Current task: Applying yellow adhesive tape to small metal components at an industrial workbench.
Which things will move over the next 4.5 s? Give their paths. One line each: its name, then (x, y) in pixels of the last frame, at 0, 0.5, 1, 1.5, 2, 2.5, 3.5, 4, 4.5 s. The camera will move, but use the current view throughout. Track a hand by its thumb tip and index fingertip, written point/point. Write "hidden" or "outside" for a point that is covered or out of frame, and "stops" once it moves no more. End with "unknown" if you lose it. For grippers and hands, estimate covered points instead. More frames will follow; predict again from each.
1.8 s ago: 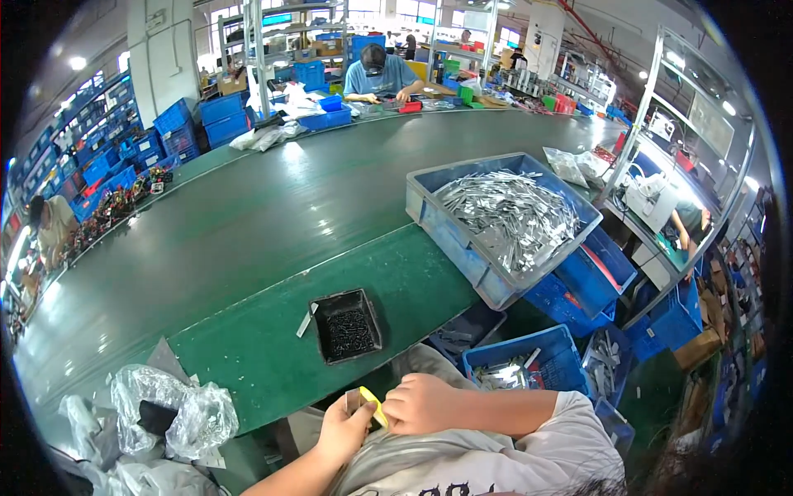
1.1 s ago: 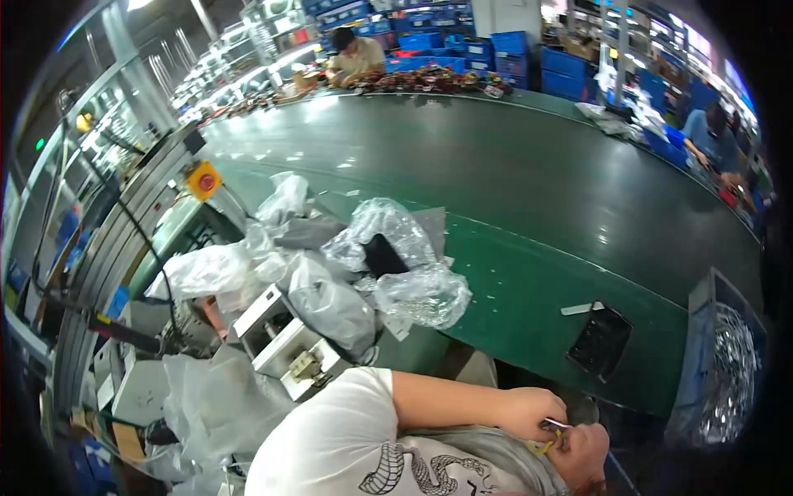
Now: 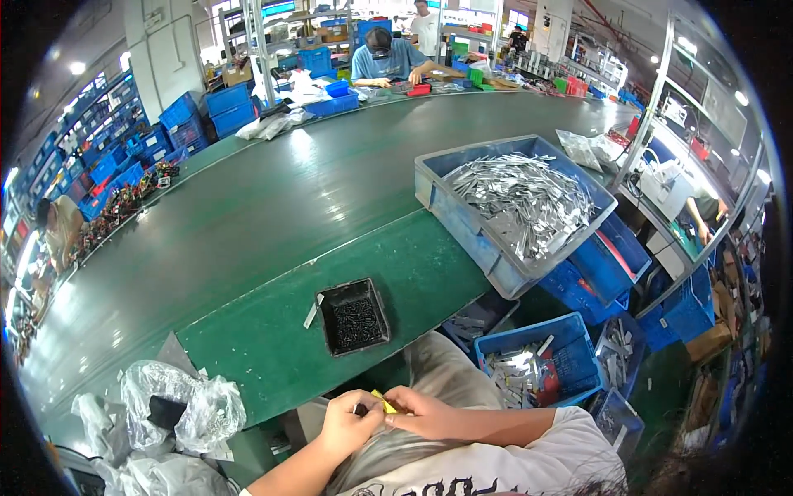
yellow tape roll: (385, 403) (394, 408) (399, 419) (414, 383) (412, 388) (412, 389) (395, 382) (400, 389) (401, 386)
flat silver metal strip: (363, 409) (367, 400) (366, 412) (371, 396) (380, 397) (382, 397) (365, 411) (368, 398) (367, 399)
left hand: (380, 407)/(377, 408) (380, 402)/(378, 406) (381, 408)/(377, 408) (370, 392)/(376, 391) (391, 400)/(391, 402) (393, 399)/(393, 401) (375, 387)/(376, 400) (375, 396)/(369, 378) (371, 393)/(374, 373)
right hand: (387, 421)/(382, 397) (386, 408)/(379, 399) (387, 407)/(385, 402) (405, 388)/(406, 385) (402, 393)/(402, 390) (405, 393)/(403, 391) (410, 404)/(387, 393) (411, 397)/(393, 384) (407, 399)/(388, 382)

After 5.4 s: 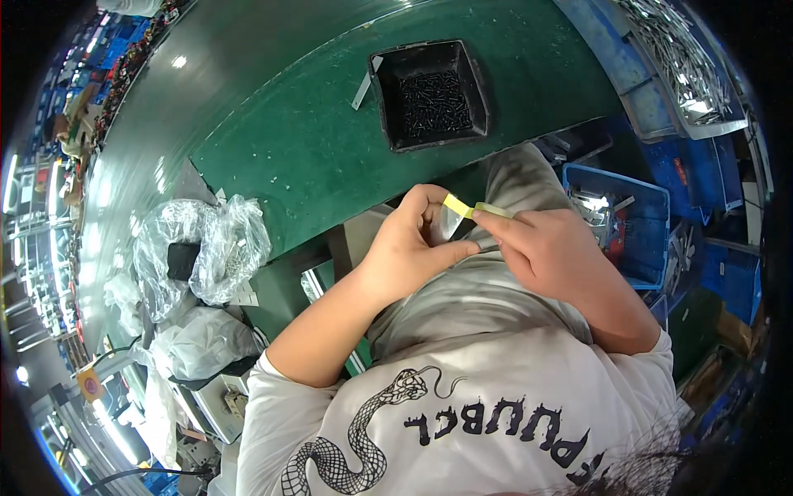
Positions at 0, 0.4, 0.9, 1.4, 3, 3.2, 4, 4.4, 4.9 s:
yellow tape roll: (498, 216) (496, 207) (500, 207) (500, 206) (518, 40) (539, 72) stops
flat silver metal strip: (444, 227) (438, 221) (434, 240) (429, 243) (332, 187) (350, 209) hidden hidden hidden
left hand: (465, 241)/(453, 200) (451, 221)/(450, 196) (440, 210)/(448, 194) (434, 214)/(436, 207) (329, 125)/(323, 135) (321, 140)/(341, 145) (434, 251)/(428, 177) (435, 215)/(405, 217) (445, 216)/(427, 211)
right hand: (506, 238)/(483, 214) (505, 237)/(482, 211) (507, 235)/(483, 207) (497, 240)/(470, 215) (490, 79)/(465, 42) (527, 93)/(519, 56) (572, 215)/(579, 203) (674, 164)/(685, 153) (639, 74)/(636, 64)

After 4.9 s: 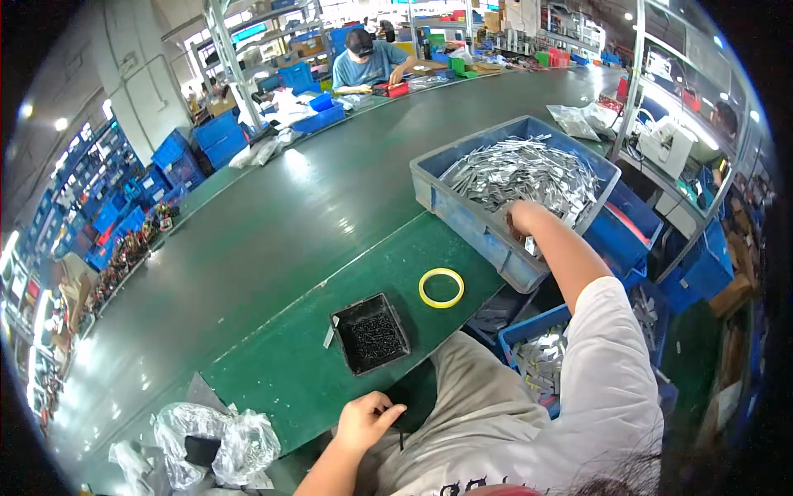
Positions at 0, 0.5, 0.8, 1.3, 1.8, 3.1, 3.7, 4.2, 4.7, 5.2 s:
yellow tape roll: (441, 288) (441, 288) (441, 288) (441, 288) (441, 288) (435, 279) (423, 377) (410, 394) (412, 392) (411, 399)
flat silver metal strip: hidden hidden hidden (431, 331) (366, 397) (377, 388) (378, 406) (384, 413) stops
left hand: (401, 410)/(388, 410) (400, 400)/(387, 405) (388, 394)/(379, 403) (407, 407)/(402, 390) (370, 387)/(376, 387) (385, 388)/(391, 392) (409, 416)/(406, 416) (412, 422)/(402, 428) (412, 424)/(413, 415) (411, 422)/(413, 409)
right hand: (518, 231)/(514, 224) (525, 234)/(524, 231) (531, 236)/(532, 230) (457, 351)/(460, 350) (411, 352)/(408, 343) (433, 300)/(438, 294) (439, 404)/(436, 396) (431, 422)/(424, 416) (432, 421)/(419, 417) (431, 411)/(422, 398)

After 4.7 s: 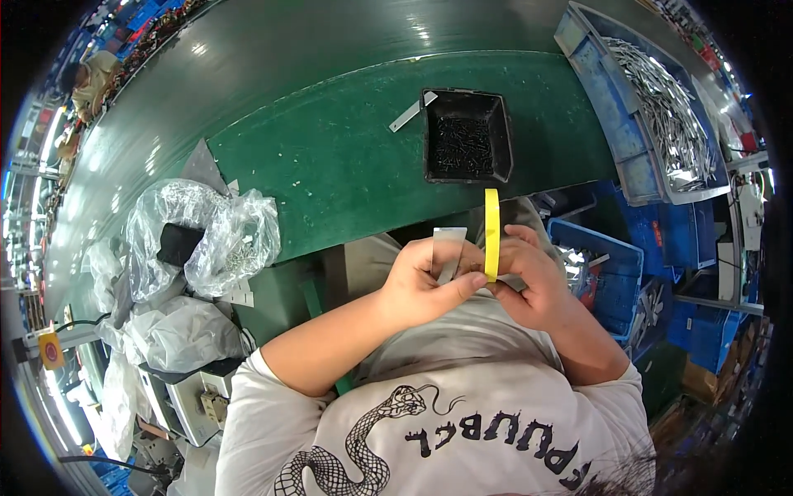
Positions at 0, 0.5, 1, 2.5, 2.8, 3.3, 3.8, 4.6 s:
yellow tape roll: (492, 236) (498, 246) (512, 241) (509, 245) (504, 246) (503, 247) (501, 247) (489, 242)
flat silver metal strip: (447, 252) (451, 248) (455, 262) (457, 263) (458, 267) (457, 273) (454, 275) (447, 287)
left hand: (480, 280)/(486, 268) (476, 276)/(485, 260) (480, 295)/(486, 268) (471, 291)/(471, 283) (475, 293)/(470, 288) (477, 294)/(481, 278) (478, 294)/(475, 278) (470, 291)/(469, 277)
right hand: (493, 285)/(488, 274) (516, 276)/(506, 252) (530, 273)/(515, 232) (538, 280)/(507, 257) (537, 280)/(505, 259) (526, 297)/(497, 253) (536, 281)/(494, 239) (510, 297)/(489, 239)

